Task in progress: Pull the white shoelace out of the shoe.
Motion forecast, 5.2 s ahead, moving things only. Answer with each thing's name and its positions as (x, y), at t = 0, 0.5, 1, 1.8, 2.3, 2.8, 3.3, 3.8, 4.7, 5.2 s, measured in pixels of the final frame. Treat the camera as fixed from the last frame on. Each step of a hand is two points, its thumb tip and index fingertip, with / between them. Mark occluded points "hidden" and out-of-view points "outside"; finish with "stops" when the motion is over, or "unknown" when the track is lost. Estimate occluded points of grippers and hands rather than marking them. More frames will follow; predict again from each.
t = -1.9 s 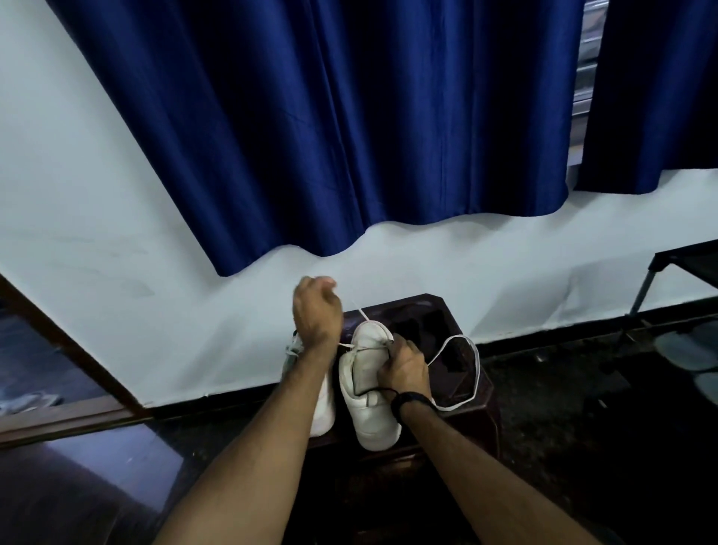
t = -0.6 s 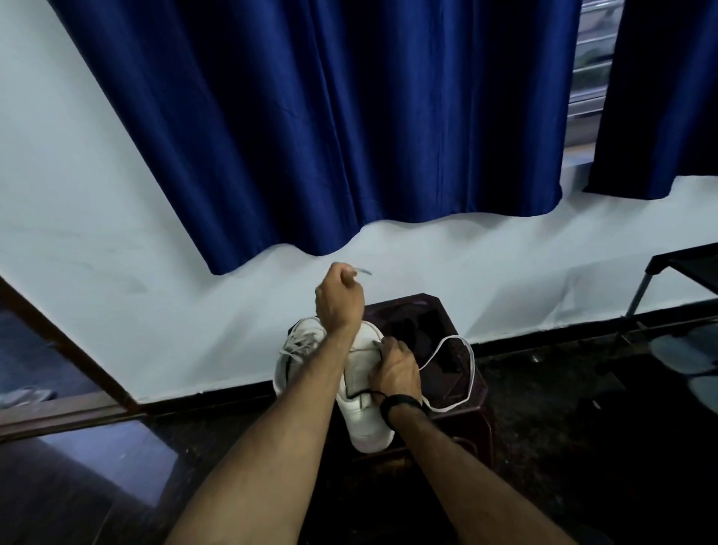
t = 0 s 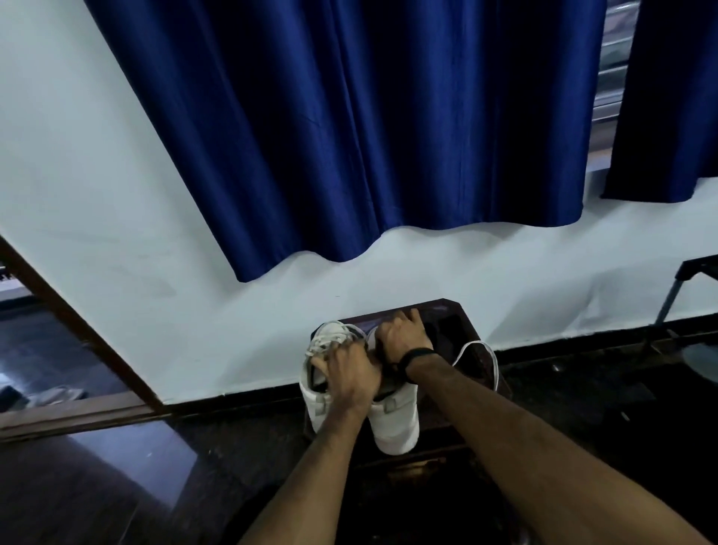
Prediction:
white shoelace: (482, 345) (479, 345) (438, 366) (435, 366) (438, 349) (443, 340) (441, 343) (432, 330) (428, 345) (448, 355)
left hand: (367, 356)/(364, 356) (368, 358)/(365, 363) (371, 366)/(367, 365) (370, 360)/(366, 361) (368, 361)/(366, 361) (365, 355)/(365, 360) (370, 361)/(369, 359) (396, 362)/(404, 350) (374, 366)/(387, 349) (382, 357)/(386, 349)
right hand: (381, 335)/(383, 333) (380, 343)/(375, 328) (421, 303)/(428, 288) (392, 332)/(384, 313) (451, 266)/(446, 259) (374, 347)/(374, 341) (404, 268)/(395, 265) (426, 364)/(421, 363) (430, 346)/(434, 337) (414, 329)/(428, 316)

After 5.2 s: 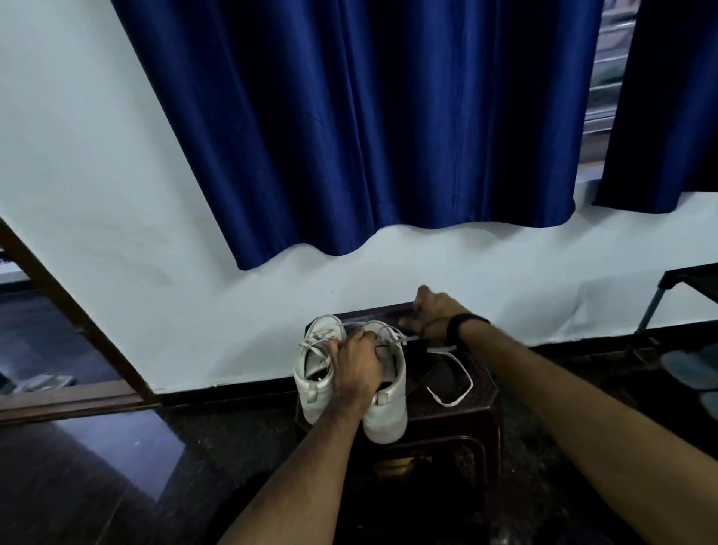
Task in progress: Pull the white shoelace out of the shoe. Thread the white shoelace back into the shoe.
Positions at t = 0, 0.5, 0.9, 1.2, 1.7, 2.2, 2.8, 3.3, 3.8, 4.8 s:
white shoelace: (438, 349) (408, 288) (435, 307) (439, 342) (431, 327) (436, 352) (436, 256) (363, 287) (245, 349) outside
left hand: (374, 349)/(378, 342) (385, 329)/(385, 326) (408, 332)/(406, 332) (400, 300)/(400, 308) (409, 341)/(389, 303) (397, 350)/(387, 340) (439, 327)/(448, 337) (349, 234)/(364, 242) (225, 370)/(235, 366) (219, 490)/(226, 492)
right hand: (406, 323)/(420, 312) (414, 244)/(415, 239) (413, 251)/(410, 249) (411, 310)/(416, 300) (411, 263)/(407, 281) (432, 321)/(427, 324) (392, 161)/(395, 190) (356, 285)/(360, 302) (193, 336)/(206, 351) (214, 475)/(213, 474)

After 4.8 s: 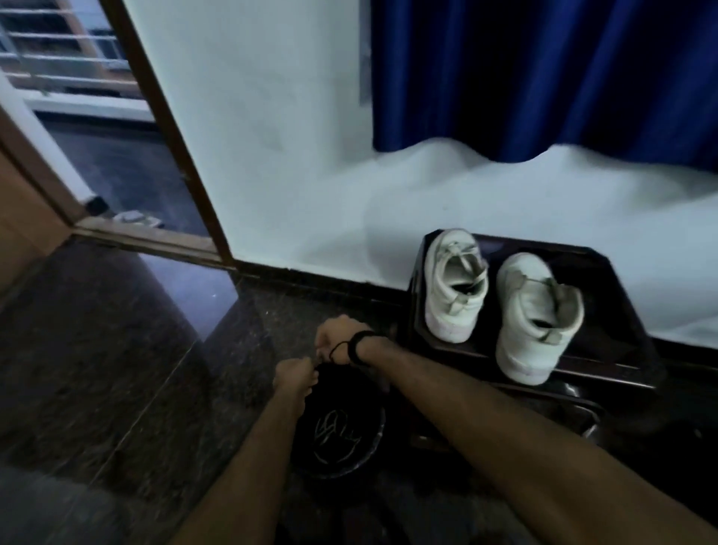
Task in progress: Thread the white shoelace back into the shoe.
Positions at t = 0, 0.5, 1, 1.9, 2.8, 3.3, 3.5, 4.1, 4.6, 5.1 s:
white shoelace: (460, 254) (456, 249) (455, 251) (490, 253) (474, 266) (463, 250) (476, 260) (452, 249) (475, 261) (451, 248)
white sneaker: (454, 285) (454, 285) (454, 285) (456, 290) (455, 292) (466, 290) stops
left hand: (314, 366)/(320, 370) (451, 256)/(444, 256) (457, 238)/(464, 239) (481, 262)/(484, 254) (474, 261)/(475, 264) (475, 243)/(480, 232) (476, 263)/(487, 252) (440, 231)/(437, 218) (477, 264)/(479, 256) (435, 228)/(435, 229)
right hand: (320, 352)/(317, 350) (475, 254)/(477, 238) (502, 240)/(498, 224) (521, 243)/(516, 230) (486, 265)/(490, 271) (493, 256)/(497, 271) (492, 262)/(495, 269) (496, 263)/(500, 274) (508, 264)/(506, 269) (508, 258)/(510, 276)

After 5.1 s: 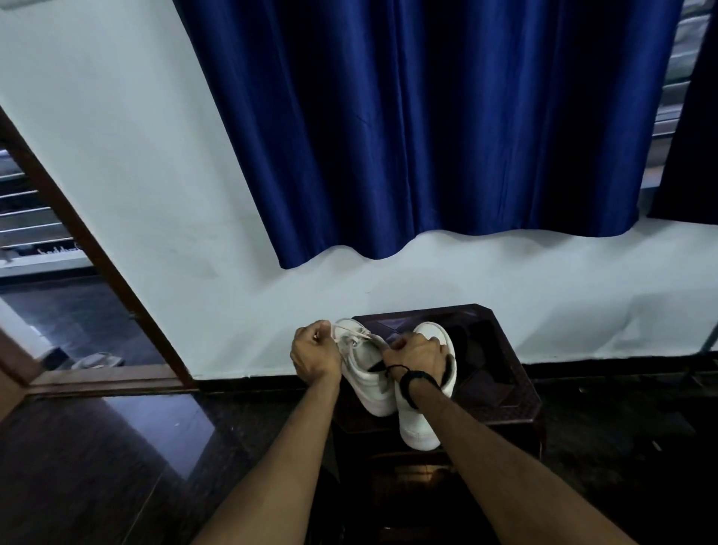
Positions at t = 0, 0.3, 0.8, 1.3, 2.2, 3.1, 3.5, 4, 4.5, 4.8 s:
white shoelace: (350, 335) (377, 339) (376, 339) (354, 340) (364, 346) (364, 364) (356, 370) (363, 346) (375, 341) (353, 359)
left hand: (323, 325)/(326, 325) (372, 342)/(367, 335) (372, 357)/(373, 358) (348, 337)/(352, 332) (359, 360)/(355, 353) (363, 363)/(364, 357) (361, 354)/(361, 354) (354, 361)/(353, 352) stops
right hand: (384, 337)/(394, 350) (386, 336)/(397, 349) (386, 356)/(401, 363) (382, 337)/(401, 351) (385, 351)/(389, 338) (377, 358)/(377, 352) (367, 346)/(363, 340) (380, 329)/(372, 328) (408, 327)/(418, 311) (361, 344)/(363, 340)

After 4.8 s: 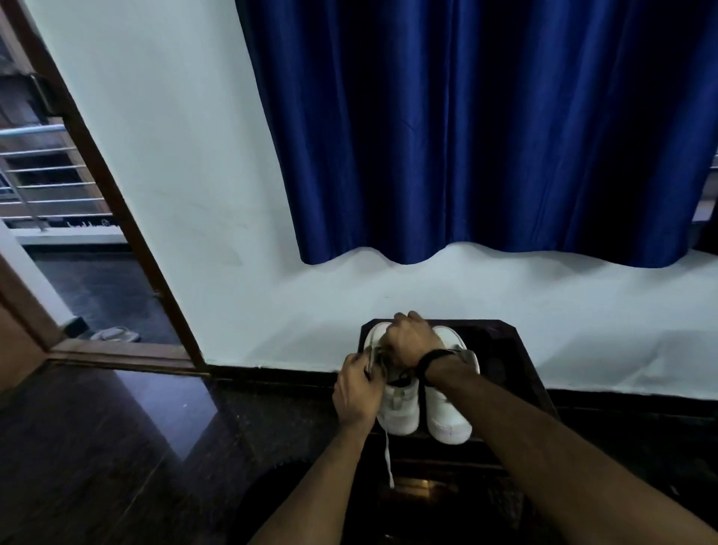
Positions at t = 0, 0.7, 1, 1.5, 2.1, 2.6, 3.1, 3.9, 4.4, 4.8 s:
white shoelace: (376, 360) (377, 358) (461, 319) (489, 342) (496, 344) (377, 339) (387, 426) (384, 379) (382, 376) (379, 383)
left hand: (377, 360)/(375, 352) (378, 358)/(373, 347) (379, 362)/(374, 341) (393, 355)/(395, 353) (408, 351)/(410, 353) (332, 314)/(340, 321) (401, 355)/(406, 351) (373, 342)/(367, 319) (356, 317)/(363, 319) (372, 335)/(355, 343)
right hand: (386, 346)/(387, 342) (390, 347)/(389, 338) (476, 291)/(471, 285) (414, 355)/(418, 343) (420, 348)/(429, 333) (420, 349)/(432, 337) (421, 348)/(431, 336) (423, 350)/(433, 335) (423, 346)/(434, 335) (417, 358)/(415, 337)

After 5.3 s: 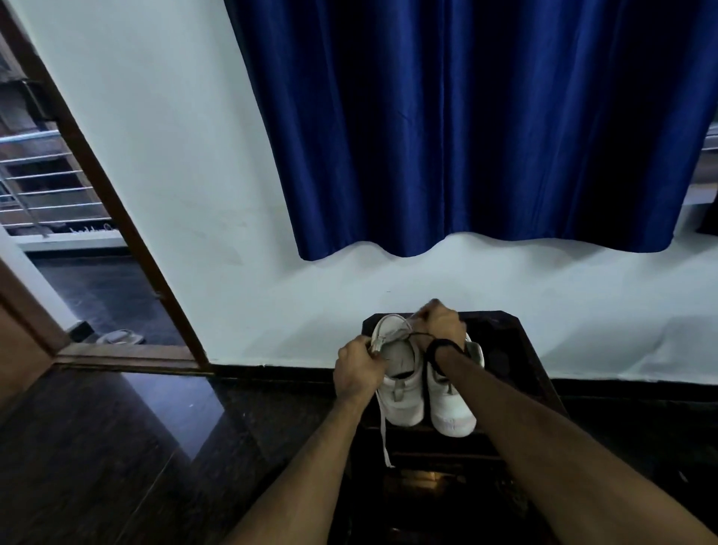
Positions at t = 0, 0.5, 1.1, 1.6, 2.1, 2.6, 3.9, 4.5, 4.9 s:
white shoelace: (390, 335) (386, 344) (388, 342) (431, 318) (392, 336) (511, 355) (513, 361) (514, 357) (405, 325)
left hand: (376, 352)/(379, 349) (379, 356)/(380, 347) (379, 357)/(382, 350) (382, 356)/(380, 347) (379, 361)/(376, 342) (402, 351)/(406, 338) (411, 350)/(407, 352) (407, 336)/(402, 346) (395, 317)/(401, 321)
right hand: (419, 317)/(421, 315) (397, 335)/(400, 335) (400, 336)/(402, 334) (480, 296)/(478, 289) (411, 327)/(406, 325) (412, 342)/(419, 340) (423, 341)/(426, 351) (424, 339)/(431, 349) (428, 341)/(432, 350)

